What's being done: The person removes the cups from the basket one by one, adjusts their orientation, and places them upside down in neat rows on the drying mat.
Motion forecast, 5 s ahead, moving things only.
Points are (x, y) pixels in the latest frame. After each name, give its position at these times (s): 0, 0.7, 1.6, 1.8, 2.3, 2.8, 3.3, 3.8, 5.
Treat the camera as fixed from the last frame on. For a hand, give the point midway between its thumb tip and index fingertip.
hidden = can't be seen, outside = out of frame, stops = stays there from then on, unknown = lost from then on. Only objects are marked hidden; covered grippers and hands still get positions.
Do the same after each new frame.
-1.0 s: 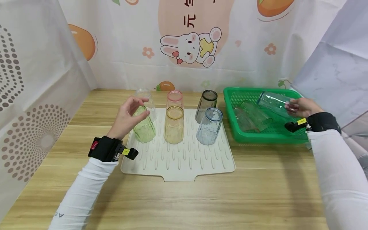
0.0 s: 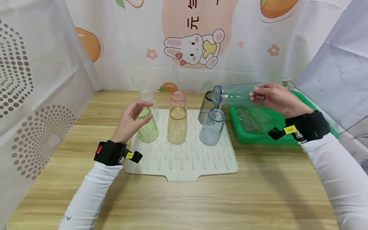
blue-tinted glass: (237, 95) (197, 109) (185, 118) (185, 118) (168, 120) (145, 133) (140, 144) (143, 147) (140, 144)
left hand: (153, 110) (162, 111) (180, 112) (180, 113) (161, 112) (141, 126) (140, 134) (145, 138) (144, 118)
right hand: (258, 90) (218, 104) (206, 115) (206, 116) (217, 113) (226, 109) (226, 109) (226, 111) (266, 103)

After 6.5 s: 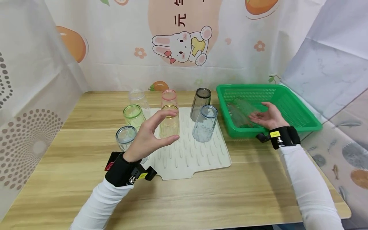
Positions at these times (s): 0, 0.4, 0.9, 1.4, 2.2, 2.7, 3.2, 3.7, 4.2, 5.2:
green-tinted glass: (248, 111) (249, 111) (252, 103) (246, 94) (215, 106) (196, 122) (189, 125) (183, 124) (174, 130) (168, 148)
left hand: (179, 127) (175, 125) (176, 132) (179, 133) (182, 117) (181, 114) (178, 112) (174, 110) (169, 119) (171, 137)
right hand: (266, 107) (263, 107) (268, 104) (264, 97) (237, 106) (220, 122) (212, 127) (210, 124) (221, 121) (226, 122)

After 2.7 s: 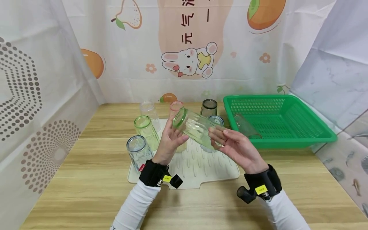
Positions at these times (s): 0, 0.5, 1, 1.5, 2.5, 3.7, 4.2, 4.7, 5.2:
green-tinted glass: (197, 129) (192, 132) (186, 131) (177, 137) (173, 155) stops
left hand: (185, 122) (183, 120) (179, 119) (174, 127) (177, 145) (183, 144) stops
right hand: (224, 129) (215, 135) (215, 132) (226, 129) (231, 131) (264, 124) (276, 126) (274, 120) (268, 119)

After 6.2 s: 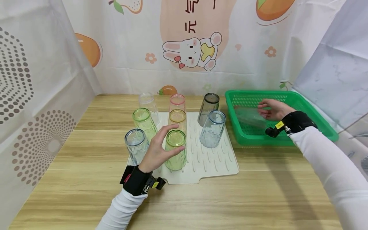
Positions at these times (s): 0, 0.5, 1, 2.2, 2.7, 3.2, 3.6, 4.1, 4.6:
pink-tinted glass: (251, 116) (247, 111) (250, 102) (208, 116) (200, 133) (195, 136) (196, 137) (212, 144) (217, 150)
left hand: (184, 138) (183, 137) (182, 136) (191, 125) (201, 137) (195, 135) (201, 135) (222, 145) (227, 147)
right hand: (263, 104) (255, 100) (264, 93) (234, 101) (222, 114) (219, 122) (237, 125) (252, 129) (259, 130)

